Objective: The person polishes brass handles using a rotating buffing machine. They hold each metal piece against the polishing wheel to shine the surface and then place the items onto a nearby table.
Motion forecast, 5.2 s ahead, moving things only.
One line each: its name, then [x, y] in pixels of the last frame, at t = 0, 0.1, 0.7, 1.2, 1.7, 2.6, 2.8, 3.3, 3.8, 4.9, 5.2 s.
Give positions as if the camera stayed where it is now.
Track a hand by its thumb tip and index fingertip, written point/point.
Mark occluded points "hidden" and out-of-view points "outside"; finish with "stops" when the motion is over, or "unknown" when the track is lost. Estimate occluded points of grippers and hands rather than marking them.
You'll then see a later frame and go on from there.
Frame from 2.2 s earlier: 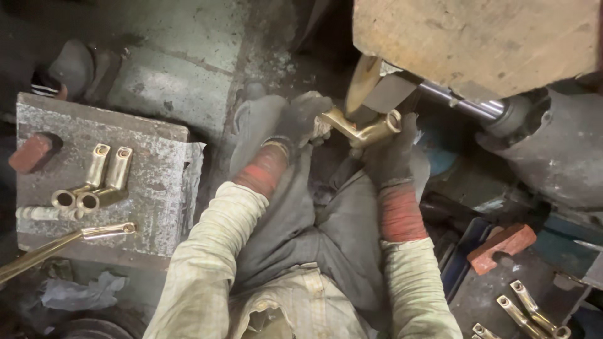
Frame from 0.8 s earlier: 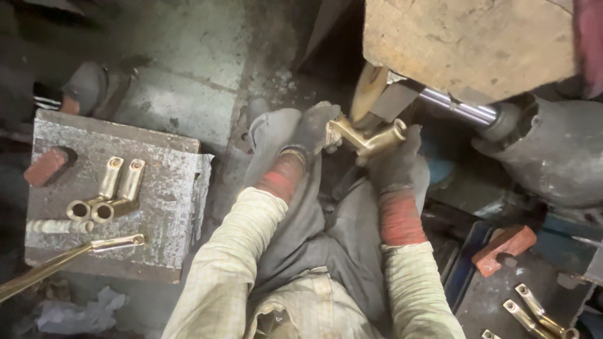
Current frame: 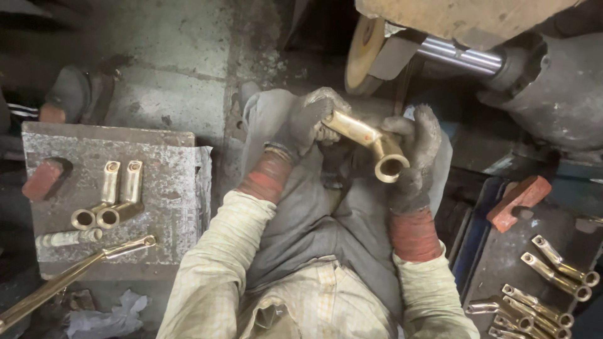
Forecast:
bent brass handle with ring socket: [371, 138] [373, 137] [369, 130] [374, 133] [391, 205] [373, 209] [364, 213] [362, 211] [358, 214] [361, 223] [358, 217]
long thin metal file: hidden hidden hidden hidden hidden [590, 235] [548, 261] [481, 302] [439, 298] [424, 289] [421, 288]
left hand: [330, 103]/[342, 110] [329, 102]/[342, 109] [334, 102]/[345, 105] [333, 105]/[343, 104] [372, 154]/[378, 162] [369, 167]/[371, 169] [367, 170]/[370, 172] [371, 168]/[371, 173] [367, 173]/[373, 172] [364, 186]/[379, 183] [367, 180]/[373, 179]
right hand: [414, 175]/[418, 109] [416, 168]/[418, 106] [409, 133]/[401, 105] [420, 158]/[409, 102] [530, 183]/[509, 182] [586, 222]/[571, 214] [483, 229]/[473, 219] [411, 244]/[412, 229] [391, 245]/[397, 233] [383, 240]/[381, 228] [379, 239]/[379, 230]

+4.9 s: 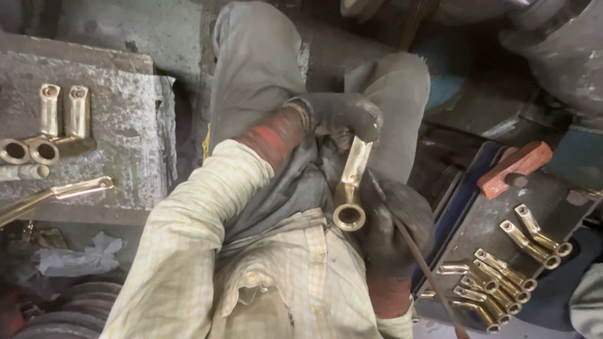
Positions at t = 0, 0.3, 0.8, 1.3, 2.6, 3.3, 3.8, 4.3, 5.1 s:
bent brass handle with ring socket: [351, 181] [349, 175] [349, 176] [350, 168] [342, 174] [348, 167] [346, 171] stops
long thin metal file: [416, 252] [413, 252] [412, 254] [418, 253] [417, 259] [421, 261] [420, 264] [418, 261] [424, 263]
left hand: [358, 140]/[375, 138] [361, 134]/[369, 134] [366, 133]/[371, 134] [360, 130]/[371, 127] [353, 136]/[368, 131] [363, 126]/[367, 124] [365, 128]/[368, 130] stops
right hand: [376, 199]/[374, 186] [370, 197]/[372, 188] [370, 197]/[369, 182] [372, 191]/[372, 178] [367, 194]/[363, 179] [375, 197]/[372, 180] [377, 202]/[369, 185] [373, 201]/[371, 186] [374, 195]/[367, 190]

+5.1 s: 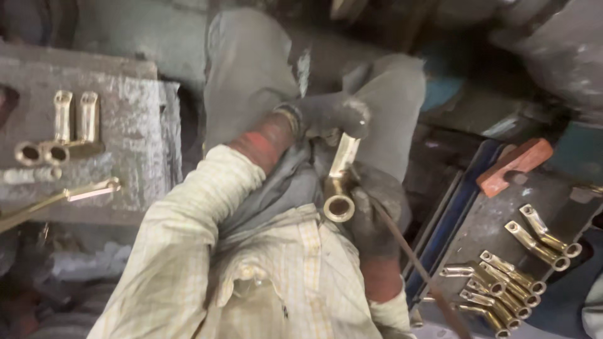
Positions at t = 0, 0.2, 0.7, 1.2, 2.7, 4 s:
right hand: [360, 187]/[354, 184] [362, 193]/[355, 185] [358, 190]/[353, 179] [357, 194]/[354, 179] [347, 192]/[348, 176] [343, 195]/[344, 183]

